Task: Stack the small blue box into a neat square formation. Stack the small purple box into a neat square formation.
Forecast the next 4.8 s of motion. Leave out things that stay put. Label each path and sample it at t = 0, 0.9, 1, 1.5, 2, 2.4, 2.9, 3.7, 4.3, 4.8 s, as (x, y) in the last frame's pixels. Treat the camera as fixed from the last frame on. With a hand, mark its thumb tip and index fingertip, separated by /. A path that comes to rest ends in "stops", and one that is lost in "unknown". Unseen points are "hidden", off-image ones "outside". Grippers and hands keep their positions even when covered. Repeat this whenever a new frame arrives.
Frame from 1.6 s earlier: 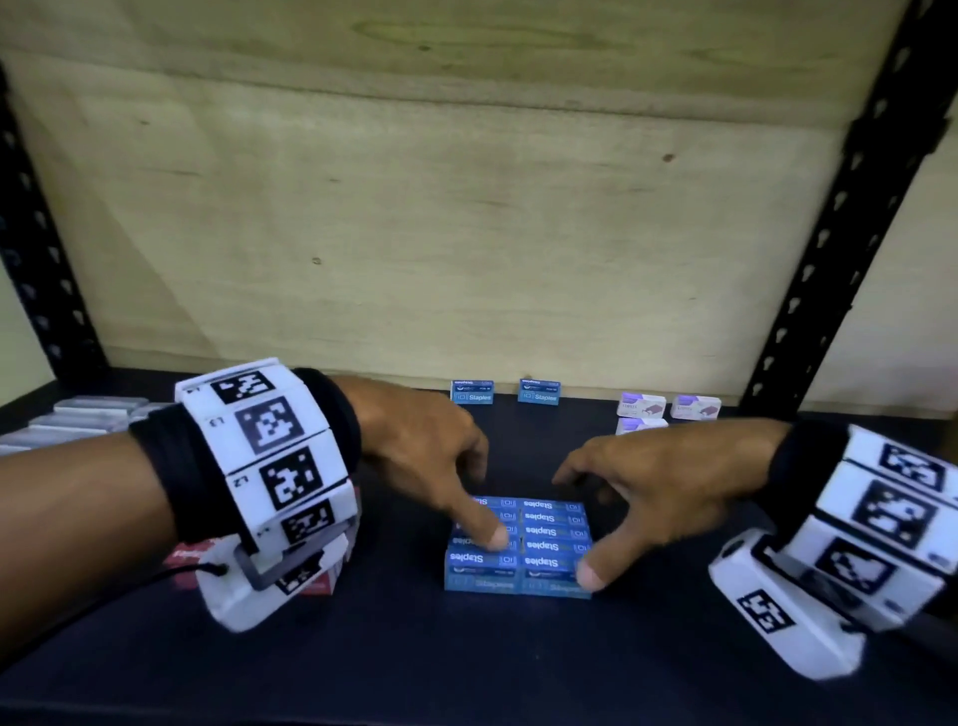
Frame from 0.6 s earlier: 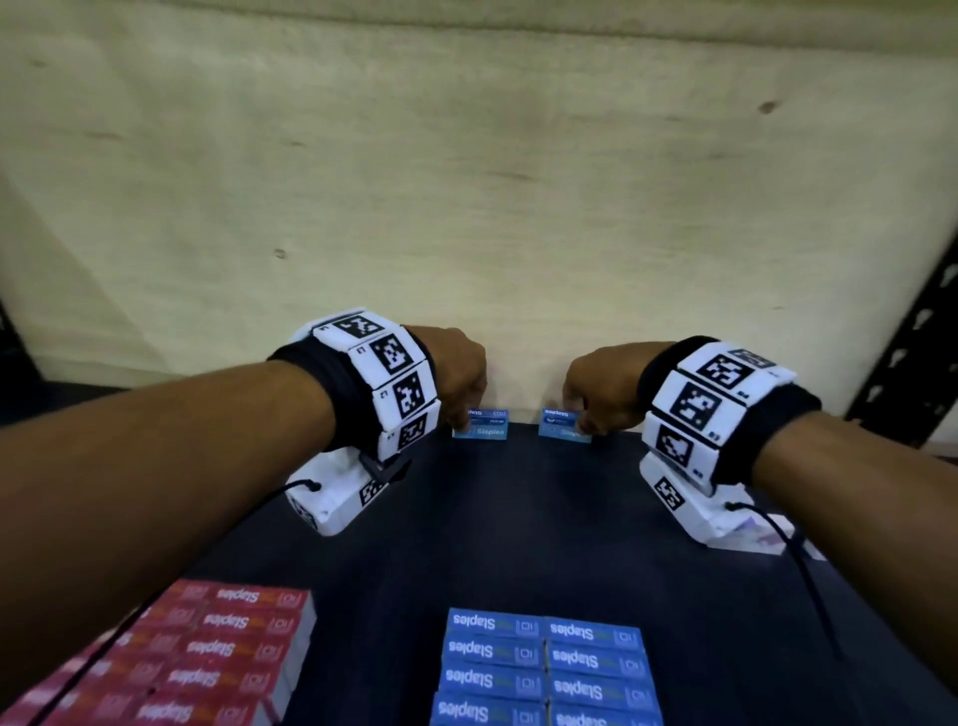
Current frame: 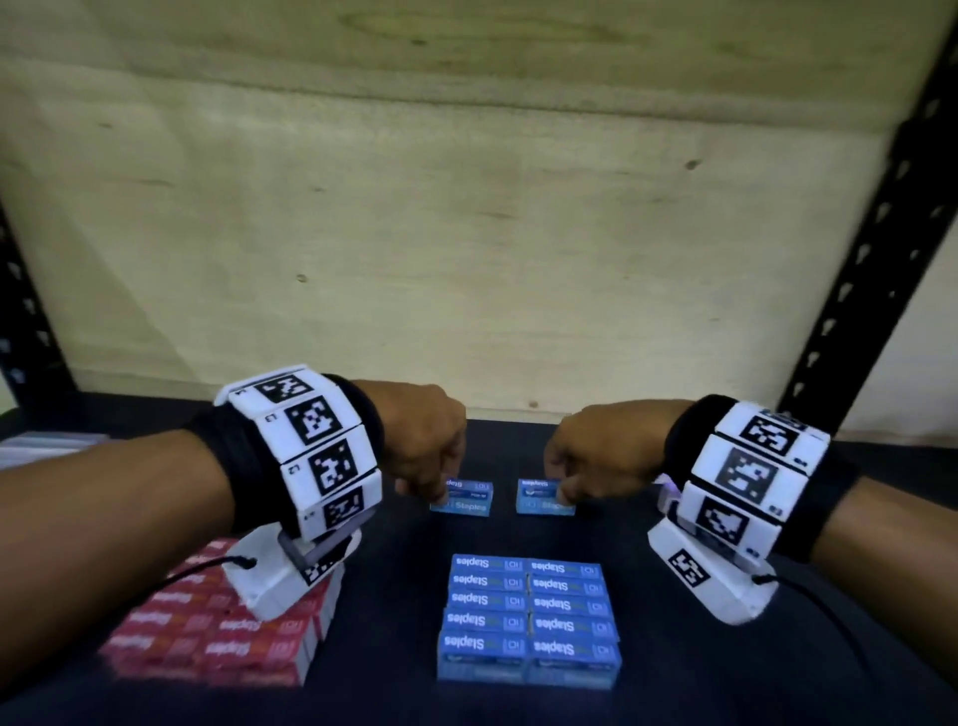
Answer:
small blue staples box: (464, 497) (472, 551) (474, 551) (490, 548) (490, 547) (476, 551) (450, 554) stops
small blue staples box: (545, 497) (579, 559) (573, 558) (559, 556) (564, 557) (550, 560) (537, 559) stops
small purple and white box: hidden hidden hidden hidden hidden hidden hidden (697, 500) (706, 602) (758, 669)
small purple and white box: hidden hidden hidden hidden hidden hidden hidden (774, 506) (789, 563) (860, 675)
left hand: (448, 495)/(440, 487) (469, 538)/(454, 550) (475, 540)/(460, 551) (494, 541)/(478, 553) (511, 675)/(490, 564) (479, 689)/(469, 574) (578, 589)/(543, 497) (693, 504)/(674, 475) (704, 612)/(665, 584) (758, 680)/(715, 622)
right hand: (555, 496)/(569, 492) (593, 544)/(583, 564) (588, 542)/(576, 564) (570, 544)/(560, 569) (592, 686)/(567, 553) (587, 704)/(560, 571) (664, 634)/(615, 516) (814, 507)/(799, 495) (809, 566)/(810, 565) (885, 685)/(893, 680)

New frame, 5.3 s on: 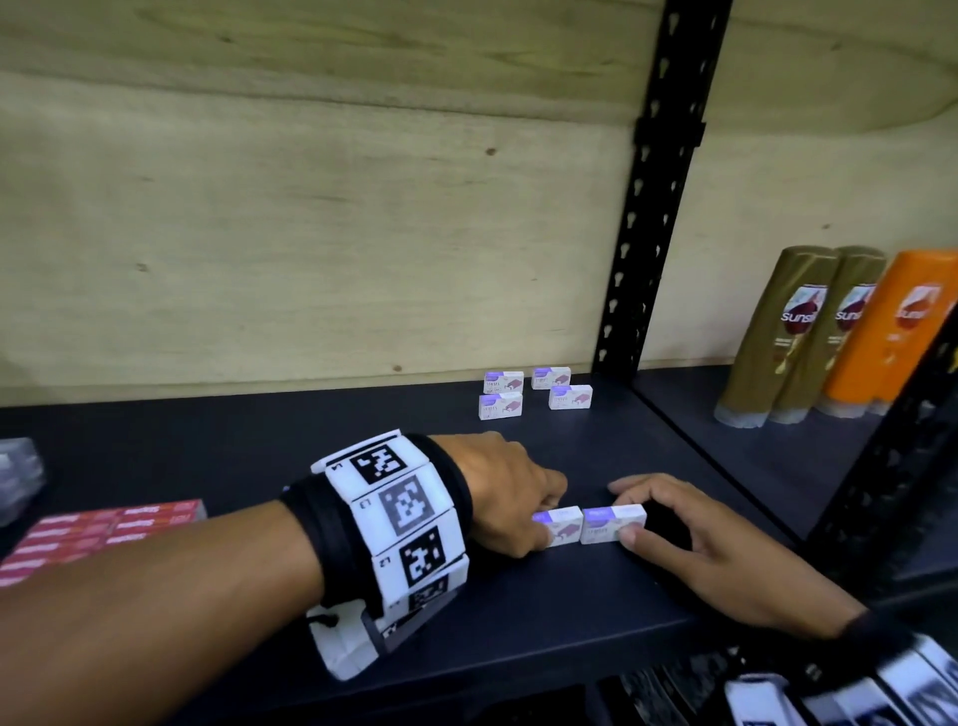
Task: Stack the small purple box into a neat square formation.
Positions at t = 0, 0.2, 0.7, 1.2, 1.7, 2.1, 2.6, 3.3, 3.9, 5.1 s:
small purple and white box: (500, 406) (500, 406) (500, 406) (500, 406) (500, 406) (502, 405) (503, 418) (503, 493) (522, 514) (546, 508)
small purple and white box: (570, 397) (570, 397) (570, 397) (570, 397) (570, 397) (568, 395) (575, 408) (612, 475) (631, 499) (608, 501)
left hand: (550, 532)/(536, 515) (549, 531)/(533, 516) (550, 533)/(535, 517) (543, 478)/(511, 456) (497, 406)/(477, 392) (498, 404)/(485, 392) (495, 418)/(489, 406) (489, 505)/(490, 483) (507, 559)/(514, 505) (566, 482)/(533, 460)
right hand: (626, 540)/(612, 518) (623, 536)/(607, 514) (620, 532)/(604, 509) (620, 468)/(600, 458) (588, 395)/(592, 386) (576, 394)/(573, 381) (584, 409)/(586, 398) (630, 476)/(620, 474) (649, 530)/(614, 494) (587, 470)/(583, 452)

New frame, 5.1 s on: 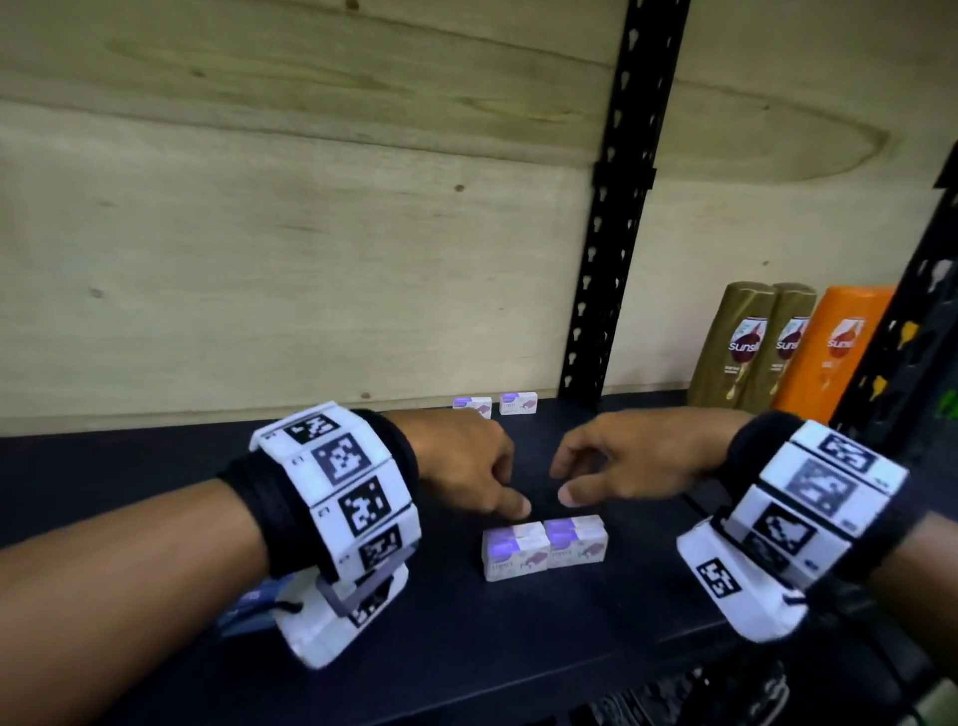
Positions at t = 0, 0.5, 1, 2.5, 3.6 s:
small purple and white box: (578, 546) (578, 546) (578, 546) (578, 546) (559, 536)
small purple and white box: (472, 406) (472, 406) (472, 407) (493, 526) (513, 507)
small purple and white box: (518, 403) (518, 403) (518, 403) (590, 515) (555, 503)
left hand: (533, 509)/(501, 488) (470, 426)/(449, 406) (462, 407)/(454, 394) (463, 571)/(492, 510) (518, 559)/(505, 513)
right hand: (553, 497)/(549, 478) (541, 421)/(545, 411) (529, 405)/(526, 396) (616, 546)/(575, 520) (568, 553)/(536, 507)

